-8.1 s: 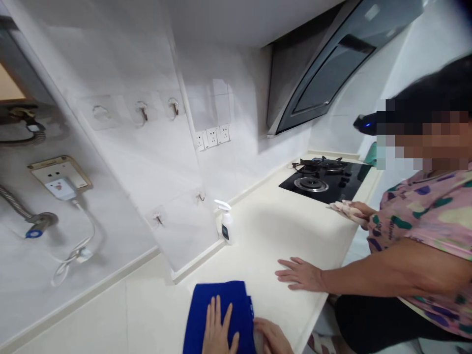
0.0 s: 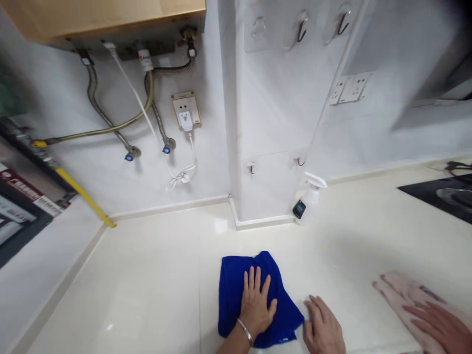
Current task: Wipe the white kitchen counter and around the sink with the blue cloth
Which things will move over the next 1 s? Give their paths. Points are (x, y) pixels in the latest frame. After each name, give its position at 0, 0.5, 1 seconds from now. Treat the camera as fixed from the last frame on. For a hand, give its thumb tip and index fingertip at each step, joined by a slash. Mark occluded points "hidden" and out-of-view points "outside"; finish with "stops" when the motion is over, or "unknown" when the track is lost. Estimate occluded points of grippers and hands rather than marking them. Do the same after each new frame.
blue cloth: (257, 299) (168, 351) outside
left hand: (277, 305)/(272, 277) (180, 331)/(174, 311) outside/(183, 343)

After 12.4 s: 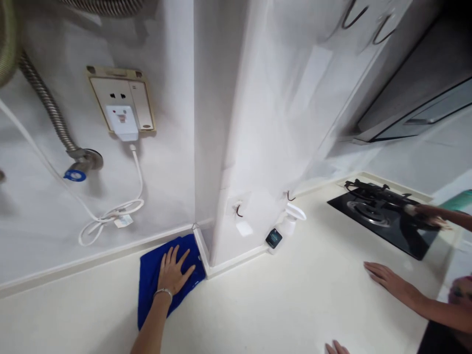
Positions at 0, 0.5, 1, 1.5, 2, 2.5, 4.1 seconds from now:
blue cloth: (169, 275) (169, 271) (196, 327) (236, 304) (280, 298) outside outside
left hand: (192, 265)/(188, 249) (190, 260)/(186, 246) (218, 325)/(206, 299) (260, 292)/(243, 271) (305, 298)/(292, 273) outside outside

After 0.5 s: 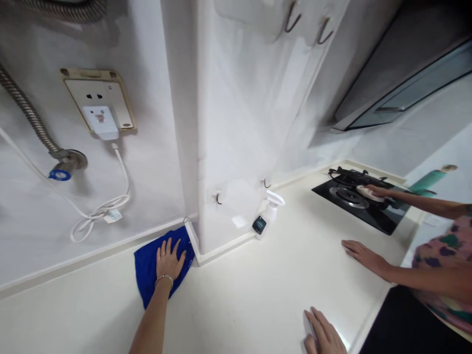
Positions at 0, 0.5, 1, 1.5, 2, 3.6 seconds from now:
blue cloth: (163, 264) (190, 310) (227, 287) (266, 278) (326, 337) outside
left hand: (183, 252)/(178, 240) (210, 306)/(199, 285) (249, 274)/(232, 258) (288, 276)/(277, 256) outside/(361, 328) outside/(309, 334)
right hand: (310, 337)/(308, 312) (306, 334)/(307, 311) (304, 333)/(308, 310) (315, 341)/(305, 318) (364, 331)/(350, 325) (327, 331)/(317, 315)

